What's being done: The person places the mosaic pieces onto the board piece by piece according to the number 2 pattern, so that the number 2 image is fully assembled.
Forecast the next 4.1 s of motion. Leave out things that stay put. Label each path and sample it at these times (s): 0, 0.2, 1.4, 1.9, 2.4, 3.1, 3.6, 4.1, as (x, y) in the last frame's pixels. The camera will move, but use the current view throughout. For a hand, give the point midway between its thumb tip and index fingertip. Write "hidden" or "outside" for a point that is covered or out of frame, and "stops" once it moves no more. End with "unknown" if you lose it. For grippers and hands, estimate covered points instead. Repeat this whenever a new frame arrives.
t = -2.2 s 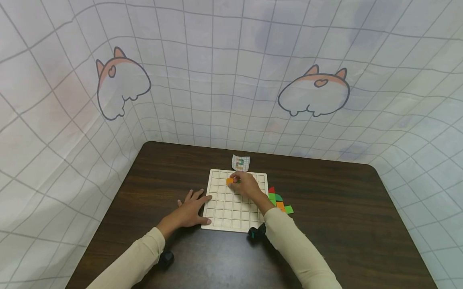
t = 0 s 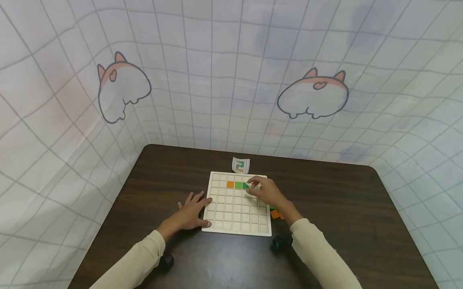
light green square tile: (289, 211) (289, 211) (289, 211) (289, 211) (289, 210) (293, 202) (292, 204) (285, 203)
right hand: (245, 185) (254, 187) (289, 207) (287, 208) (287, 208) (290, 201) (289, 202) (283, 201)

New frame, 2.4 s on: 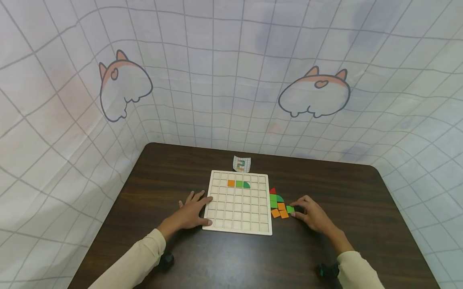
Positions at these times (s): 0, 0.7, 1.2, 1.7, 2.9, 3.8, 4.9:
light green square tile: (290, 210) (293, 202) (293, 203) (286, 202) (265, 197) (253, 192) (246, 191)
right hand: (288, 208) (291, 201) (290, 201) (283, 201) (264, 195) (252, 190) (245, 189)

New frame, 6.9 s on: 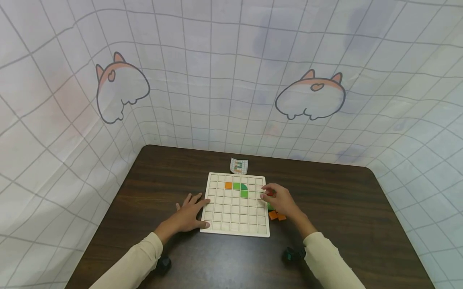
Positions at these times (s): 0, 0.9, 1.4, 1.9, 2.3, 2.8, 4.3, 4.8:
dark green quarter-circle tile: (277, 200) (277, 200) (277, 200) (277, 199) (277, 199) (277, 198) (266, 200) (260, 200)
right hand: (259, 191) (275, 197) (274, 196) (273, 196) (273, 196) (273, 195) (261, 198) (255, 199)

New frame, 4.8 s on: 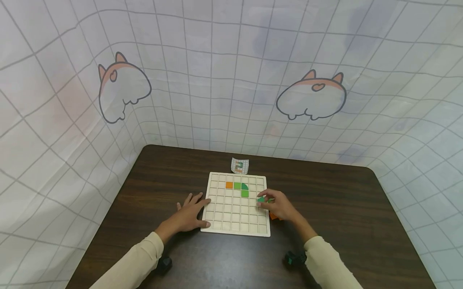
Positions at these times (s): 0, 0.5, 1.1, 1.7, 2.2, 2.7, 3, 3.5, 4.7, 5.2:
dark green quarter-circle tile: (261, 200) (255, 202) (250, 201) (246, 200) stops
right hand: (256, 198) (250, 201) (247, 200) (243, 199) (242, 198) (243, 198) (243, 199) (242, 199) (265, 197) (269, 197)

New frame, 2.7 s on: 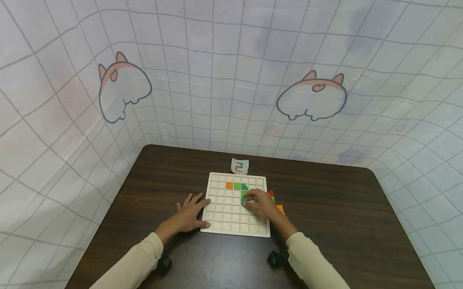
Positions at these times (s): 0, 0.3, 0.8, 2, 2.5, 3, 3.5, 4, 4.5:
right hand: (243, 199) (243, 199) (242, 200) (265, 197) (269, 198) stops

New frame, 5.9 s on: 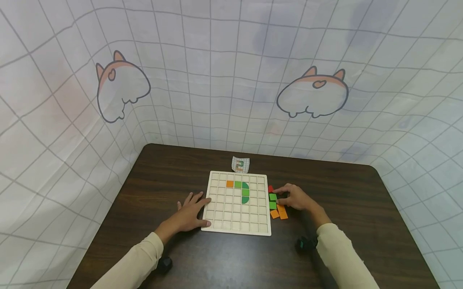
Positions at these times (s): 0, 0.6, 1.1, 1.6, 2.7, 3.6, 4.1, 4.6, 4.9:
light green square tile: (273, 197) (272, 196) (272, 196) (272, 194) (269, 193) (257, 194) (248, 196) (242, 199) (240, 200)
right hand: (273, 195) (271, 195) (270, 195) (270, 192) (266, 192) (256, 193) (248, 194) (240, 196) (238, 197)

